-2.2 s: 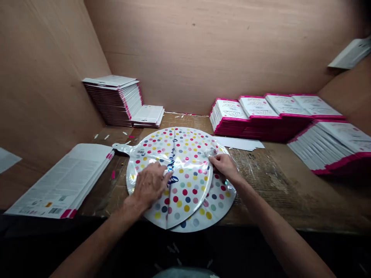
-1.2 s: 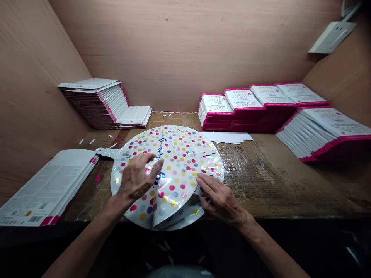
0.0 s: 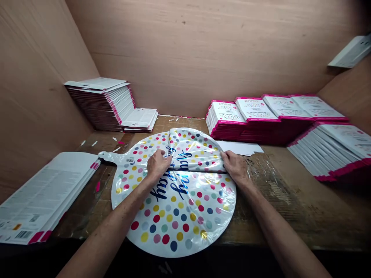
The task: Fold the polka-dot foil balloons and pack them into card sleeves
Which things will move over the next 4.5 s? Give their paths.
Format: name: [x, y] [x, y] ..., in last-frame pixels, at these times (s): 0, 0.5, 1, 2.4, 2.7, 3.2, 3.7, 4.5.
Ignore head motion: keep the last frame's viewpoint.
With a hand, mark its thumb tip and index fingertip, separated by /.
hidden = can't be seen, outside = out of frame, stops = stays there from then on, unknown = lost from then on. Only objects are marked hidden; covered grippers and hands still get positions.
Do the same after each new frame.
polka-dot foil balloon: [194, 154] [191, 153] hidden [171, 174] [179, 191] [176, 172] [173, 195] [186, 214]
left hand: [170, 156]/[165, 153] [181, 159]/[174, 150] unknown
right hand: [221, 154]/[221, 159] [208, 169]/[201, 163] unknown

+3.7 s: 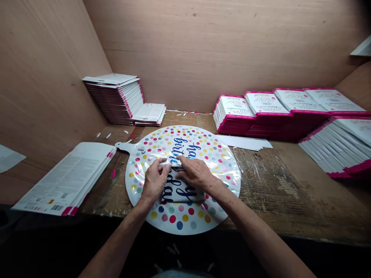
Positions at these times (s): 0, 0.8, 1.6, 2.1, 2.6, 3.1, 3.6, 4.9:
polka-dot foil balloon: [181, 184] [193, 201] [196, 204] [178, 190] [178, 186] [184, 188] [200, 192] [192, 194]
white and pink card sleeve: [63, 179] [66, 178] [160, 167] [152, 155] [157, 150] [166, 149] [177, 152] [177, 157]
left hand: [171, 165]/[167, 161] [99, 167]/[91, 179] [157, 183]/[155, 177] [153, 176]/[155, 181] unknown
right hand: [176, 172]/[179, 166] [189, 181]/[194, 186] [189, 185]/[195, 191] [174, 173]/[179, 163] [180, 163]/[183, 165] [189, 167]/[189, 165] [204, 170]/[201, 167] [193, 213]/[192, 185]

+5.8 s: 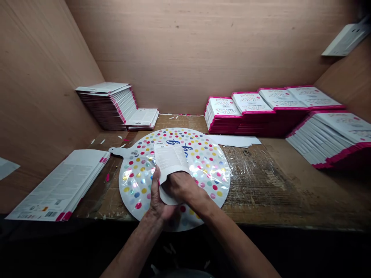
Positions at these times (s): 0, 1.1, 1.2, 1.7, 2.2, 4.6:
polka-dot foil balloon: [194, 164] [194, 164] [194, 164] [194, 164] [194, 164] [174, 177]
white and pink card sleeve: [172, 164] [193, 184] [192, 182] [201, 183] [200, 179] [144, 115]
left hand: [159, 167]/[180, 165] [191, 186]/[195, 173] [193, 188]/[197, 175] [201, 193]/[204, 183] [199, 213]/[197, 212] [119, 168]/[120, 174]

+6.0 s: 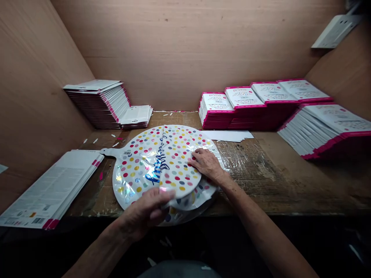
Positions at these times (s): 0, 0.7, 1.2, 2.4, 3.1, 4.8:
polka-dot foil balloon: [183, 170] [180, 167] [181, 166] [186, 142] [187, 144] [171, 164]
left hand: [177, 191]/[164, 207] [173, 170]/[169, 173] [165, 176]/[154, 179] [162, 146]/[165, 153] [174, 145]/[171, 135] [175, 165]/[175, 172]
right hand: [190, 160]/[192, 158] [193, 197]/[183, 186] [221, 176]/[222, 160] [206, 140]/[209, 148] [208, 143]/[211, 144] [176, 194]/[175, 172]

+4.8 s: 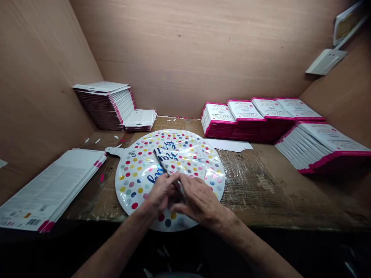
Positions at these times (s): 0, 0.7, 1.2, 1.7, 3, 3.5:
polka-dot foil balloon: [177, 170] [172, 168] [174, 163] [177, 168] [174, 200] [181, 199]
white and pink card sleeve: [49, 189] [49, 189] [49, 189] [49, 189] [48, 188] [137, 168]
left hand: [181, 171]/[180, 178] [154, 179]/[158, 175] [151, 166]/[149, 166] [162, 173]/[166, 174] [85, 175]/[80, 180] [129, 182]/[138, 178]
right hand: [180, 201]/[180, 178] [186, 168]/[185, 173] [163, 172]/[159, 168] [190, 167]/[187, 171] [173, 181]/[182, 187] [178, 182]/[186, 188]

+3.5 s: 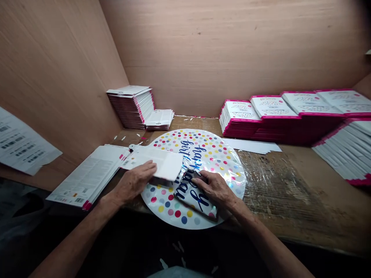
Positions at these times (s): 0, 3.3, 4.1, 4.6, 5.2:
white and pink card sleeve: [155, 163] [198, 162] [200, 169] [210, 200] [214, 193]
left hand: [148, 176]/[156, 173] [187, 172]/[193, 168] [188, 180]/[191, 179] [213, 188]/[213, 177] [221, 188]/[221, 178]
right hand: [194, 179]/[201, 186] [191, 183]/[187, 178] [191, 197]/[186, 191] [215, 209]/[211, 208] [208, 211]/[214, 209]

